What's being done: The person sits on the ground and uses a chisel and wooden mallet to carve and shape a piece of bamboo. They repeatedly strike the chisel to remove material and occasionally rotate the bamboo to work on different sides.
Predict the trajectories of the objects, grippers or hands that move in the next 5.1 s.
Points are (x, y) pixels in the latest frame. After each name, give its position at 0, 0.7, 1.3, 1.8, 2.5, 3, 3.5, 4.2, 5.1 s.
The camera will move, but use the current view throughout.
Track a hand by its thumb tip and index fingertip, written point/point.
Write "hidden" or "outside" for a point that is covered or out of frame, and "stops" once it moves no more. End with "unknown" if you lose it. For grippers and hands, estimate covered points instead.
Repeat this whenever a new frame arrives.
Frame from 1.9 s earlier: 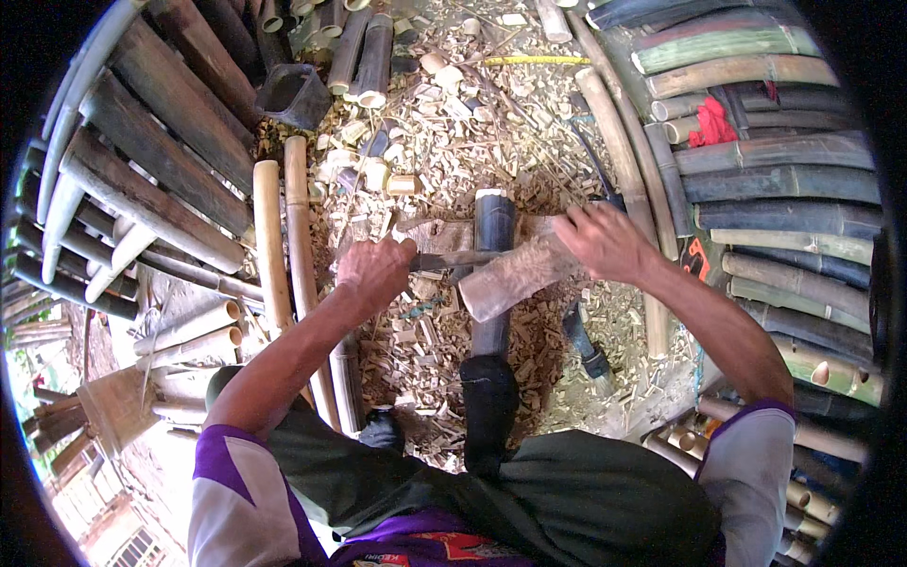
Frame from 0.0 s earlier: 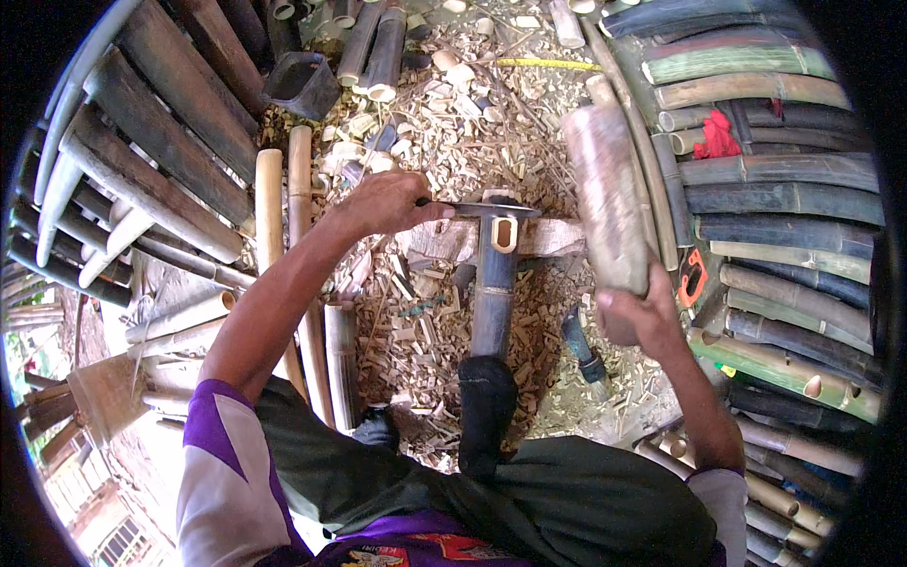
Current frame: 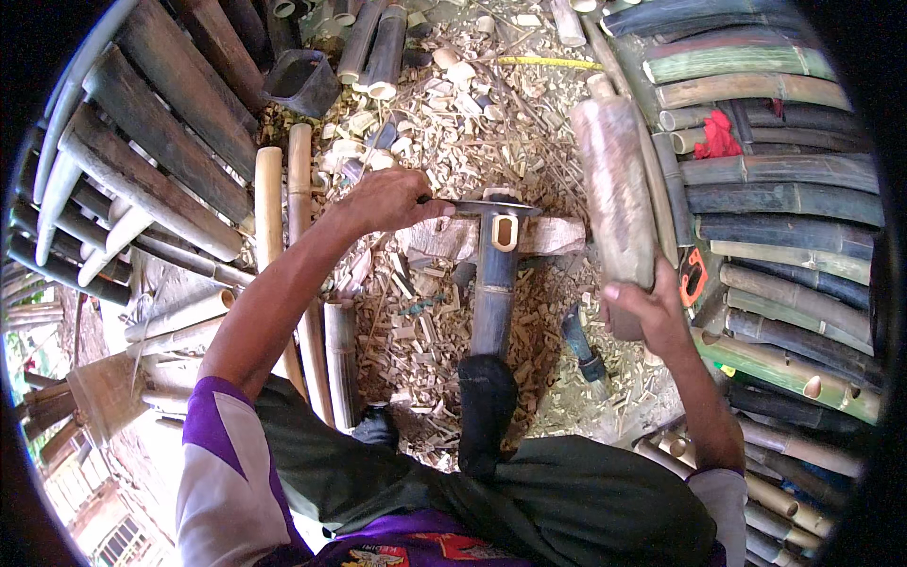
wooden mallet: (615, 201) (534, 170) (524, 169) (582, 186) (516, 267) (512, 311) (518, 217) (527, 196) (558, 188)
long straight knife with black handle: (461, 207) (456, 211) (440, 214) (446, 256) (440, 248) (442, 245) (424, 217) (436, 211) (448, 230)
left hand: (447, 213)/(423, 205) (450, 221)/(415, 212) (431, 228)/(408, 240) (416, 265)/(401, 253) (407, 246)/(398, 247) (403, 243)/(400, 238) (422, 245)/(418, 230) (421, 222)/(390, 211) (445, 243)/(413, 240)
right hand: (610, 286)/(616, 235) (550, 247)/(565, 198) (553, 234)/(551, 198) (585, 250)/(585, 220) (571, 255)/(562, 235) (553, 258)/(550, 242) (578, 253)/(573, 209) (546, 257)/(563, 204) (568, 248)/(588, 200)

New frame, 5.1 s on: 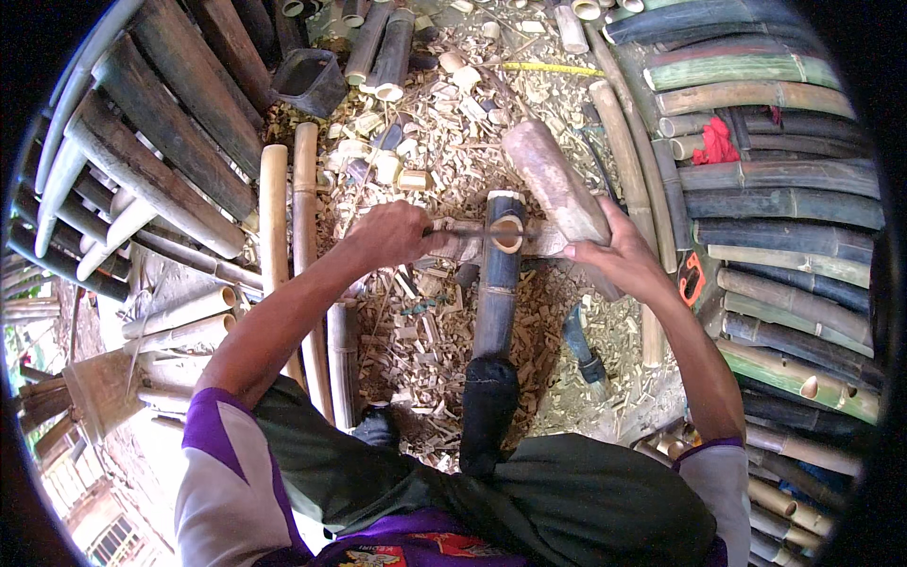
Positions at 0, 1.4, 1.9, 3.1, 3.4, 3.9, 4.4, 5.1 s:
wooden mallet: (560, 191) (548, 241) (603, 237) (600, 271) stops
long straight knife with black handle: (451, 231) (431, 247) (384, 199) stops
curved carving knife with wrapped handle: (585, 356) (585, 356) (585, 356) (581, 336) (575, 339) (564, 320) (583, 266) (535, 263)
left hand: (449, 243)/(416, 240) (405, 256)/(401, 236) (374, 227)/(359, 212) (385, 326)/(344, 286) (315, 351)/(278, 311) (538, 326)/(565, 253) (584, 282)/(624, 241) (592, 277)/(596, 192)
right hand: (571, 249)/(589, 203) (574, 299)/(586, 239) (591, 281)/(622, 258) (590, 356)/(593, 347) (576, 362)/(585, 342) (564, 313)/(555, 293) (572, 268)/(574, 244) (579, 275)/(565, 248)

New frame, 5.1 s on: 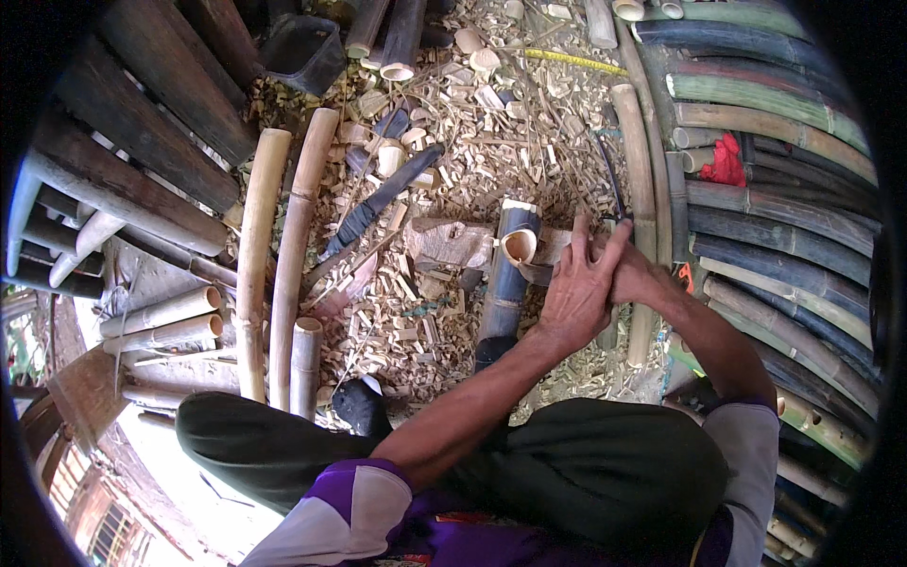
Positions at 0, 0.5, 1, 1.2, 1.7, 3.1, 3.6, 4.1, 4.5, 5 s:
curved carving knife with wrapped handle: (546, 276) (516, 272) (480, 268) (464, 295) (478, 314) (463, 293) (490, 318) (523, 300) (550, 284) (585, 229)
left hand: (599, 296)/(620, 220) (540, 338)/(556, 256) (426, 279)/(433, 251) (423, 333)/(424, 302) (475, 363)/(453, 348) (423, 333)/(409, 317) (490, 368)/(465, 350) (487, 266)/(485, 260) (576, 359)/(616, 329) (589, 251)/(615, 187)
right hand: (585, 288)/(574, 260) (518, 279)/(497, 280) (513, 265)/(490, 261) (504, 274)/(483, 282) (487, 275)/(479, 290) (488, 264)/(473, 279) (498, 283)/(489, 298) (515, 241)/(490, 236) (544, 311)/(533, 309) (564, 219)/(570, 214)

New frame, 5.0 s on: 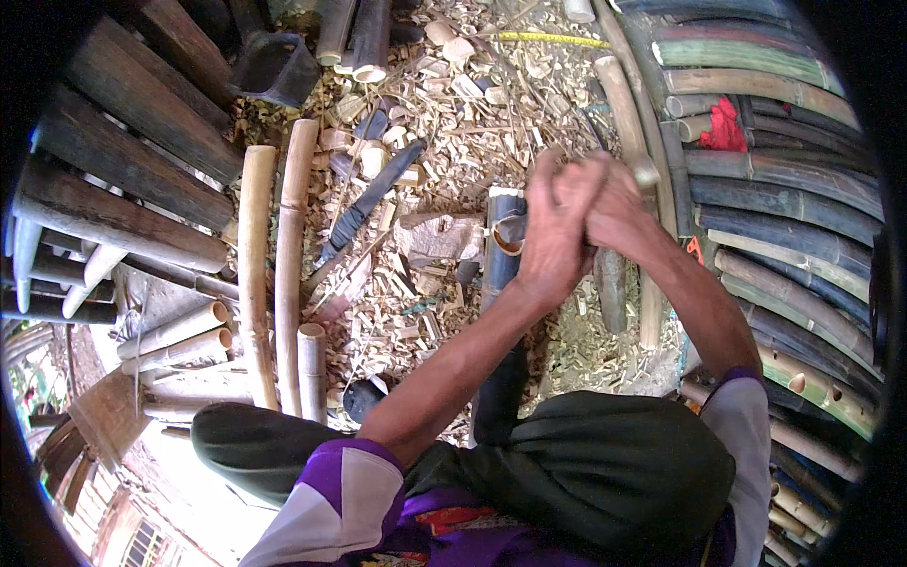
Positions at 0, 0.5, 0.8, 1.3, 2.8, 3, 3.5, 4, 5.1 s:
curved carving knife with wrapped handle: (574, 213) (573, 250) (580, 213) (579, 252) (553, 335) stops
long thick tan bamboo pole: (638, 170) (638, 170) (638, 170) (638, 170) (635, 182) (636, 178) (560, 128) (703, 178) (390, 209)
left hand: (584, 234)/(601, 165) (600, 279)/(639, 249) (584, 227)/(609, 158) (613, 268)/(619, 183) (498, 205)/(486, 172) (561, 225)/(542, 187) (585, 137)/(586, 112) (794, 328)/(823, 242) (420, 178)/(382, 148)
right hand: (557, 203)/(563, 198) (584, 240)/(591, 229) (567, 205)/(567, 185) (595, 257)/(578, 235) (633, 304)/(660, 291) (625, 319)/(654, 307) (541, 314)/(575, 280) (536, 256)/(537, 209) (554, 316)/(574, 283)

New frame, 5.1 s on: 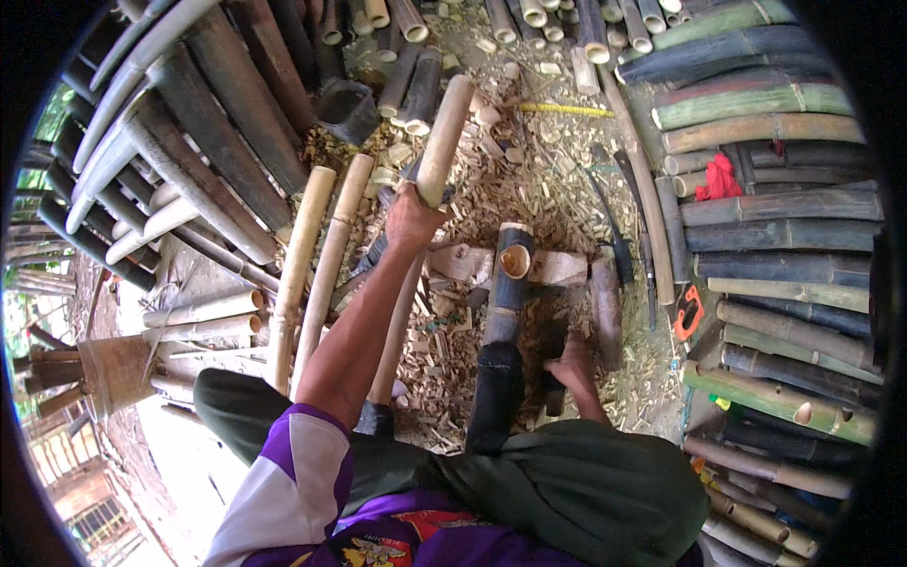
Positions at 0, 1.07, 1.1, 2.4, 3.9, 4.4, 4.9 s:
curved carving knife with wrapped handle: (556, 366) (486, 315) (487, 319) (474, 251) (543, 301) (539, 252) (545, 281)
long thick tan bamboo pole: (417, 234) (411, 216) stops
left hand: (444, 217)/(416, 191) (454, 335)/(447, 320) (456, 343)/(447, 325) (436, 248)/(440, 230) (573, 358)/(615, 330) (575, 262)/(594, 199) (593, 308)/(603, 226)
right hand: (555, 358)/(574, 326) (509, 291)/(492, 302) (510, 291)/(494, 304) (496, 260)/(480, 263) (537, 327)/(539, 321) (570, 251)/(570, 225) (587, 308)/(572, 280)

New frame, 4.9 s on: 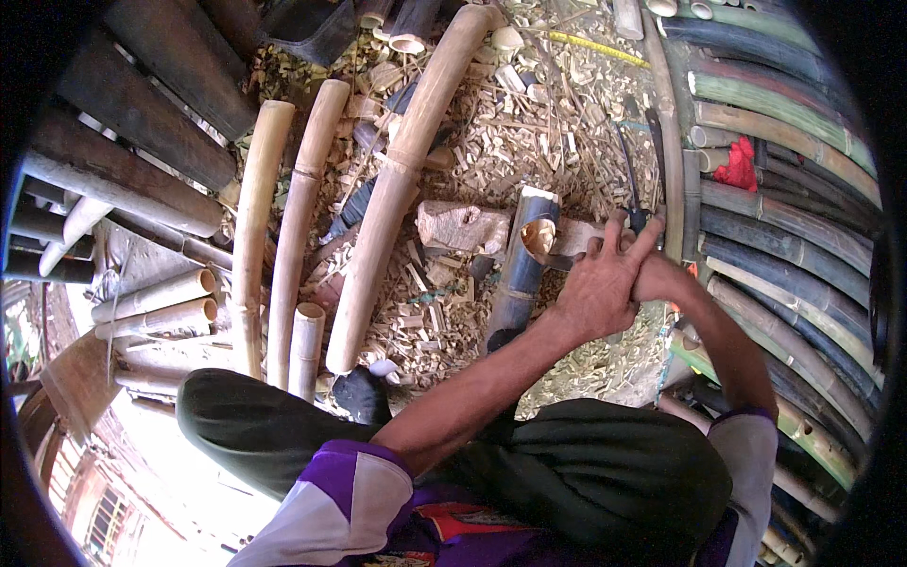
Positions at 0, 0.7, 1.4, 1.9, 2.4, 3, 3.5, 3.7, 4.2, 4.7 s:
curved carving knife with wrapped handle: (574, 264) (581, 325) (619, 210) (568, 271) (547, 311) (485, 222) (481, 292) (471, 258) (581, 317) (572, 334)
left hand: (622, 301)/(654, 218) (578, 337)/(623, 287) (606, 235)/(624, 167) (613, 296)/(629, 220) (532, 348)/(542, 255) (426, 250)/(427, 215) (466, 336)/(453, 313) (422, 272)/(423, 250) (561, 390)/(555, 363) (555, 330)/(551, 315)
right hand: (608, 291)/(594, 254) (562, 316)/(555, 283) (574, 210)/(577, 201) (575, 291)/(566, 268) (557, 275)/(536, 276) (512, 222)/(484, 225) (489, 266)/(482, 264) (495, 237)/(476, 240) (565, 316)/(575, 304) (646, 289)/(654, 290)

